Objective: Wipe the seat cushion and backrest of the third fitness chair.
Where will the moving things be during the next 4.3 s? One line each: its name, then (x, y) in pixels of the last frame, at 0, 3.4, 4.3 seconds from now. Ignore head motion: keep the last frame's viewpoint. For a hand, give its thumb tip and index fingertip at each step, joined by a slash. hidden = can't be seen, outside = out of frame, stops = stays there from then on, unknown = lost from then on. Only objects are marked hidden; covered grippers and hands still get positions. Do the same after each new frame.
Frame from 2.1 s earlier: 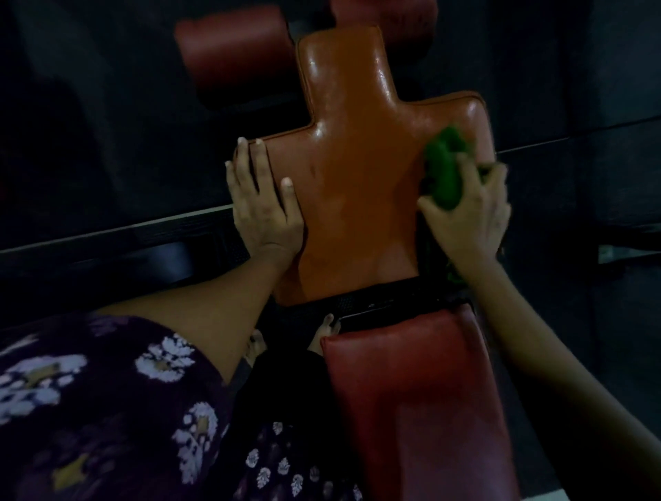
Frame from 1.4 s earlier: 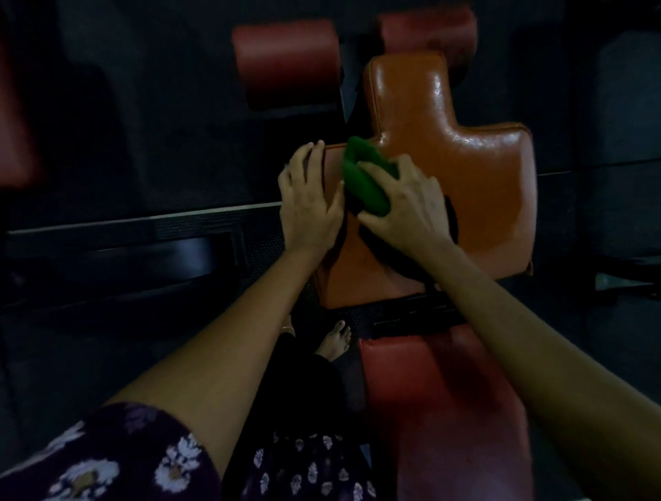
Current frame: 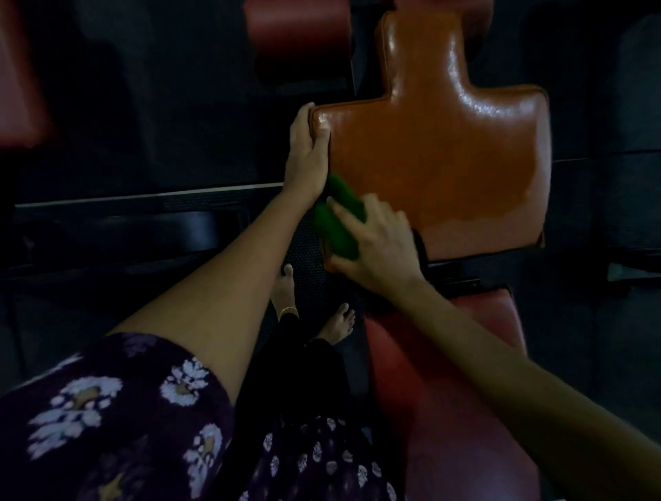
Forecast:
green and black cleaning cloth: (344, 227) (515, 123) (536, 99)
left hand: (321, 122)/(311, 103) (440, 127)/(425, 78) (435, 122)/(418, 76)
right hand: (330, 255)/(335, 197) (497, 111)/(509, 91) (514, 94)/(529, 66)

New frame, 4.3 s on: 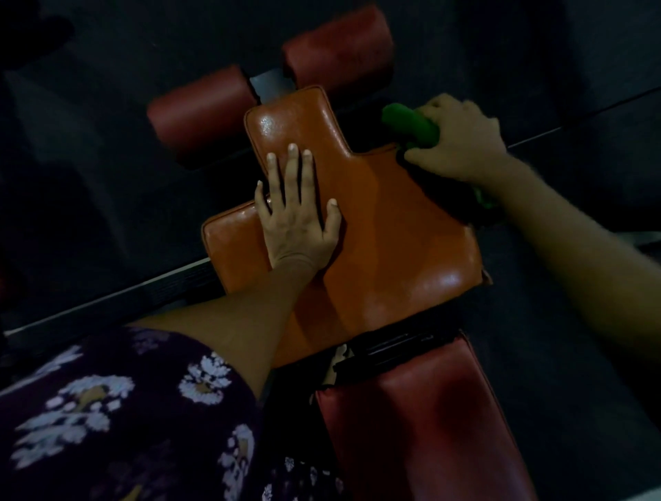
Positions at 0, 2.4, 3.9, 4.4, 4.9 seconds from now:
green and black cleaning cloth: (426, 145) (391, 308) (307, 186) (309, 104) (257, 206)
left hand: (328, 197)/(299, 156) (320, 257)/(310, 205) (288, 300)/(266, 267) (296, 293)/(265, 261) (294, 293)/(255, 267)
right hand: (398, 149)/(411, 111) (375, 294)/(409, 296) (300, 201)/(279, 152) (281, 167)/(244, 146) (249, 219)/(214, 177)

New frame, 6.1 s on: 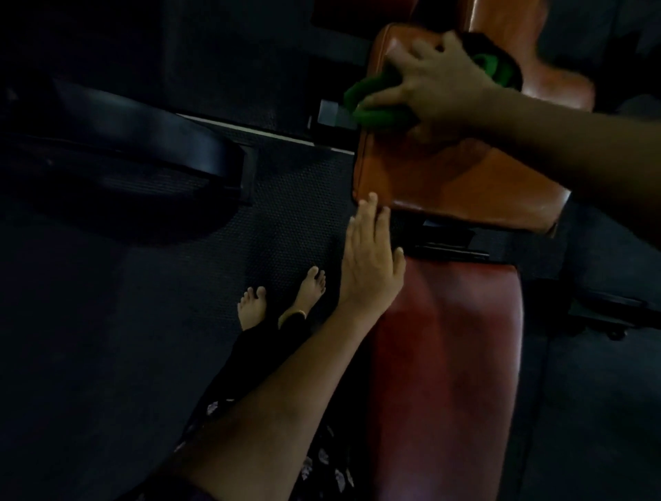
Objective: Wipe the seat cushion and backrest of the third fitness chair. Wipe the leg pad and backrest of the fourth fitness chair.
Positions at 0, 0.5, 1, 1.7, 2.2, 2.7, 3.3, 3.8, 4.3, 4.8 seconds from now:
green and black cleaning cloth: (418, 93) (449, 153) (477, 208) (524, 300) outside hidden hidden hidden hidden hidden
left hand: (396, 245)/(381, 209) (427, 305)/(410, 268) (421, 309)/(405, 270) (434, 290)/(418, 252) outside unknown

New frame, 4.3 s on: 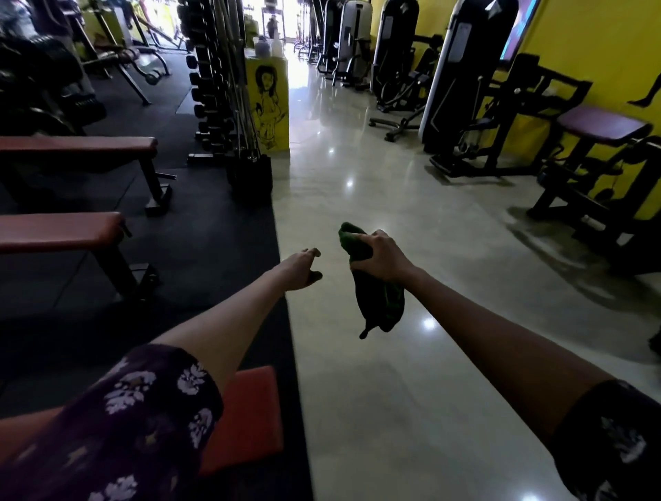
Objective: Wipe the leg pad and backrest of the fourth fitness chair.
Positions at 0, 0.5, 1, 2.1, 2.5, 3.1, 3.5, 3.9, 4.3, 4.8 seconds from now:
green and black cleaning cloth: (374, 283) (364, 200) (276, 190) (13, 158) outside outside outside outside outside hidden
left hand: (323, 272)/(318, 251) (313, 211)/(303, 198) (227, 217)/(207, 210) outside outside outside outside outside unknown
right hand: (354, 260)/(352, 228) (347, 192)/(338, 172) (255, 185)/(237, 169) outside outside outside outside outside unknown

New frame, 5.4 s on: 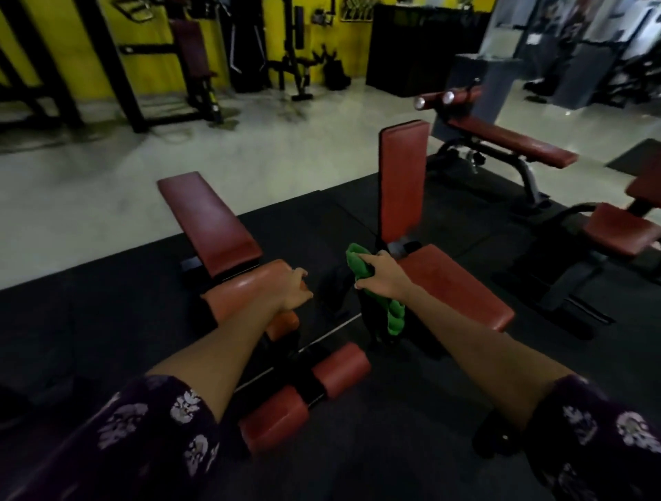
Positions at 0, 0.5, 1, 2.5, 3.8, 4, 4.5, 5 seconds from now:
green and black cleaning cloth: (376, 295) (404, 315) (399, 364) (335, 377) (327, 380) (340, 373) (356, 362) (336, 361)
left hand: (313, 297)/(307, 283) (335, 348)/(318, 331) (361, 393)/(345, 376) (334, 401)/(308, 379) (329, 402)/(306, 378) (333, 403)/(306, 378) stops
right hand: (353, 287)/(354, 254) (382, 315)/(368, 285) (380, 365)/(367, 340) (334, 387)/(328, 371) (324, 391)/(317, 376) (342, 378)/(337, 362) (345, 361)/(341, 348) (325, 362)/(323, 349)

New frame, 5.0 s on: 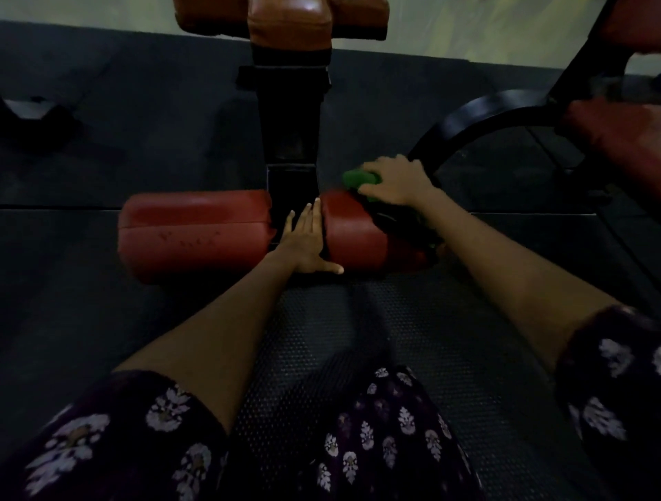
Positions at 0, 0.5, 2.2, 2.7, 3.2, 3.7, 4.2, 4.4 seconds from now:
green and black cleaning cloth: (387, 205) (363, 195) (361, 264) (339, 281) (406, 243) (437, 220) (430, 201) (430, 208)
left hand: (344, 272)/(314, 201) (342, 270)/(312, 201) (345, 203)/(333, 187) (348, 203)/(335, 188) (341, 200)/(332, 189) (340, 199)/(333, 189) (336, 196)/(334, 188) (336, 194)/(337, 188)
right hand: (363, 187)/(372, 171) (326, 193)/(330, 182) (346, 251)/(376, 241) (367, 270)/(380, 278) (401, 217)/(417, 210) (433, 177)/(438, 183) (393, 183)/(407, 177) (403, 174)/(417, 170)

